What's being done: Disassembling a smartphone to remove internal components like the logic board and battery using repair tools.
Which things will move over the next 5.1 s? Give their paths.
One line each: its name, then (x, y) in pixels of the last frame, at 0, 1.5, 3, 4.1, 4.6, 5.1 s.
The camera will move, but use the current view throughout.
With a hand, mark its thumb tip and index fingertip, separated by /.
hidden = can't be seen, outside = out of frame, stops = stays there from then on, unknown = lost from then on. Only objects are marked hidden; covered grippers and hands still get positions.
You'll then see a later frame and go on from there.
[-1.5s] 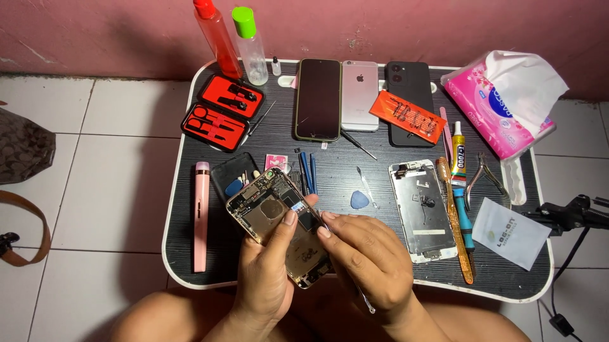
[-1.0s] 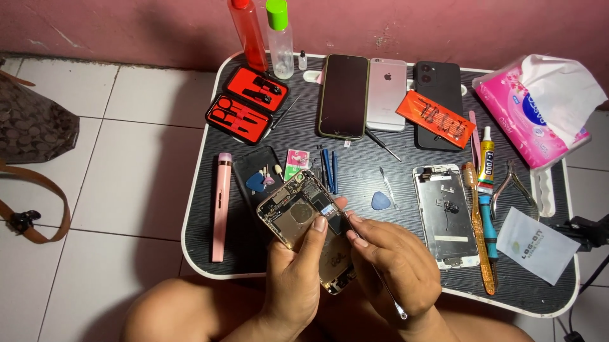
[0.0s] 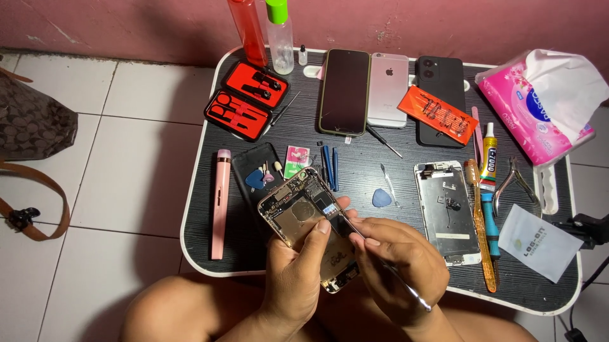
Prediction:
opened smartphone chassis: (310, 228) (314, 224) (324, 236) (328, 239) (328, 240) (321, 233)
long thin metal pry tool: (385, 263) (372, 266) (423, 254) (434, 250) (434, 250) (425, 239)
left hand: (325, 223)/(340, 204) (333, 235)/(346, 200) (326, 228)/(341, 195) (335, 231)/(358, 223) (335, 232)/(359, 226) (334, 223)/(349, 212)
right hand: (352, 240)/(371, 247) (349, 237)/(352, 244) (375, 235)/(397, 248) (389, 244)/(410, 251) (389, 244)/(412, 251) (386, 229)/(407, 239)

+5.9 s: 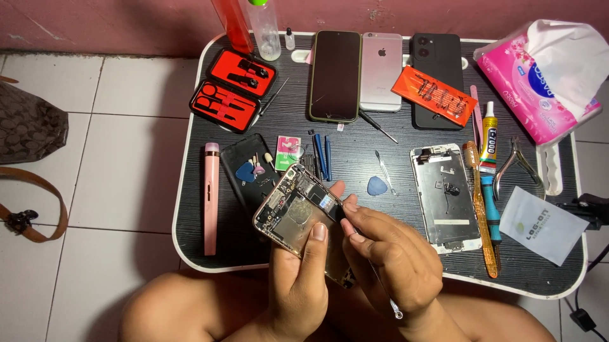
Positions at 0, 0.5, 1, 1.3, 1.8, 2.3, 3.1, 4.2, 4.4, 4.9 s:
opened smartphone chassis: (304, 223) (307, 225) (301, 223) (304, 218) (238, 188) (285, 211) (303, 222) (296, 220) (283, 214) (273, 206)
long thin metal pry tool: (372, 266) (376, 266) (379, 258) (378, 256) (351, 165) stops
small pink SIM tray: hidden hidden hidden hidden hidden (322, 188) (338, 204) (340, 201) (371, 188) (381, 94)
left hand: (321, 231)/(334, 192) (328, 242)/(334, 194) (323, 231)/(341, 200) (323, 227)/(337, 185) (229, 179)/(233, 164) (289, 192)/(292, 172) (309, 207)/(312, 191) (305, 207)/(305, 187) (291, 198)/(295, 180) (279, 190)/(280, 172)
right hand: (344, 228)/(353, 241) (343, 227)/(355, 238) (345, 229)/(356, 236) (347, 226)/(358, 233) (357, 181)/(367, 150) (334, 189)/(327, 183) (342, 204)/(339, 211) (347, 199)/(343, 203) (374, 189)/(372, 190) (390, 90)/(385, 98)

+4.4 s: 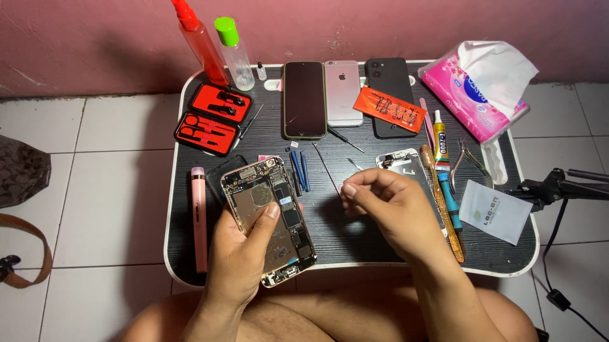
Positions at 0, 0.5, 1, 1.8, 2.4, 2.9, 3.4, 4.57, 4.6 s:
opened smartphone chassis: (268, 220) (259, 214) (258, 213) (261, 214) (260, 212) (268, 215) (278, 218) (341, 236) (341, 235)
small pink SIM tray: (344, 189) (345, 109) (324, 112) (317, 117) (313, 122) (306, 119) stops
left hand: (274, 205)/(277, 190) (263, 199)/(262, 184) (260, 200)/(261, 185) (264, 200)/(264, 187) (261, 198)/(262, 185) (270, 200)/(270, 182) (273, 205)/(277, 186) (285, 230)/(275, 196) (284, 230)/(273, 197)
right hand: (347, 190)/(346, 191) (352, 106)/(349, 113) (325, 105)/(326, 112) (344, 104)/(341, 111) (316, 115)/(315, 121) (327, 195)/(315, 190) (328, 213)/(312, 207) (370, 274)/(348, 206) (369, 273)/(347, 206)

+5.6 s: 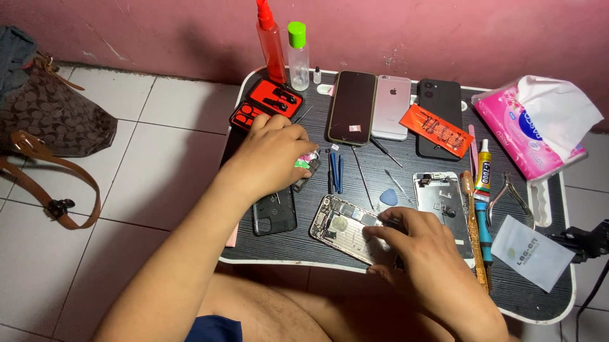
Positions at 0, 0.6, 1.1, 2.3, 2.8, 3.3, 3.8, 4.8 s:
opened smartphone chassis: (360, 234) (363, 232) (368, 232) (401, 243) (385, 246) (378, 246) (376, 242) (372, 229)
pair of blue plastic pry sticks: (336, 172) (336, 172) (336, 172) (336, 172) (336, 172) (336, 172) (326, 159) (319, 167)
pink and green wipe packet: (304, 161) (309, 146) hidden (316, 140) stops
dark narrow logic board: (305, 174) (314, 150) hidden (312, 151) stops
left hand: (309, 176)/(315, 149) (318, 154)/(313, 137) (327, 153)/(327, 144) (412, 185)/(408, 182) (342, 120)/(343, 122) (354, 174)/(328, 160) (325, 169)/(320, 151) (353, 264)/(359, 199)
right hand: (375, 269)/(368, 231) (378, 272)/(370, 237) (380, 270)/(374, 239) (385, 259)/(385, 255) (370, 258)/(379, 248) (362, 257)/(370, 231) (361, 261)/(361, 243) (388, 213)/(396, 195)

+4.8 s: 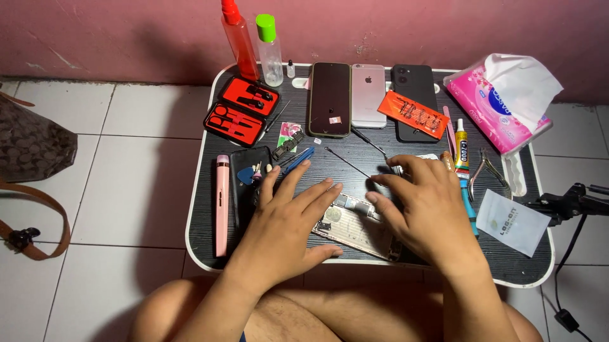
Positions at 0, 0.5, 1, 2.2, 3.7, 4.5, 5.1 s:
opened smartphone chassis: (358, 226) (358, 226) (358, 199) (342, 211) (335, 211) stops
left hand: (340, 252)/(339, 187) (319, 226)/(325, 177) (396, 257)/(390, 221) (388, 257)/(372, 202) (308, 205)/(307, 206) (310, 232)/(300, 179) (311, 219)/(304, 197)
right hand: (369, 197)/(375, 178) (467, 182)/(450, 164) (415, 238)/(414, 218) (392, 232)/(402, 219) (510, 161)/(520, 152) (320, 219)/(322, 205) (327, 214)/(320, 215)

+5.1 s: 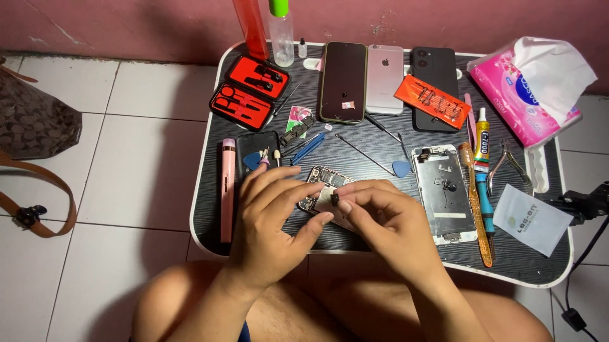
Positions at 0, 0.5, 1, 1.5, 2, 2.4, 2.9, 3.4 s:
small black phone component: (335, 199) (347, 219) (380, 225) (475, 195) (482, 184) (471, 184) (471, 184) (481, 190)
left hand: (327, 211)/(320, 188) (348, 227)/(348, 209) (368, 245)/(364, 221) (391, 260)/(395, 246) (393, 264)/(395, 252) (395, 268)/(397, 257) (394, 268)/(396, 259) (391, 260)/(388, 252)
right hand: (343, 206)/(335, 207) (357, 219)/(349, 230) (385, 225)/(389, 228) (483, 196)/(489, 191) (488, 188)/(494, 179) (482, 187)/(484, 178) (474, 190)/(481, 178) (485, 199)/(489, 190)

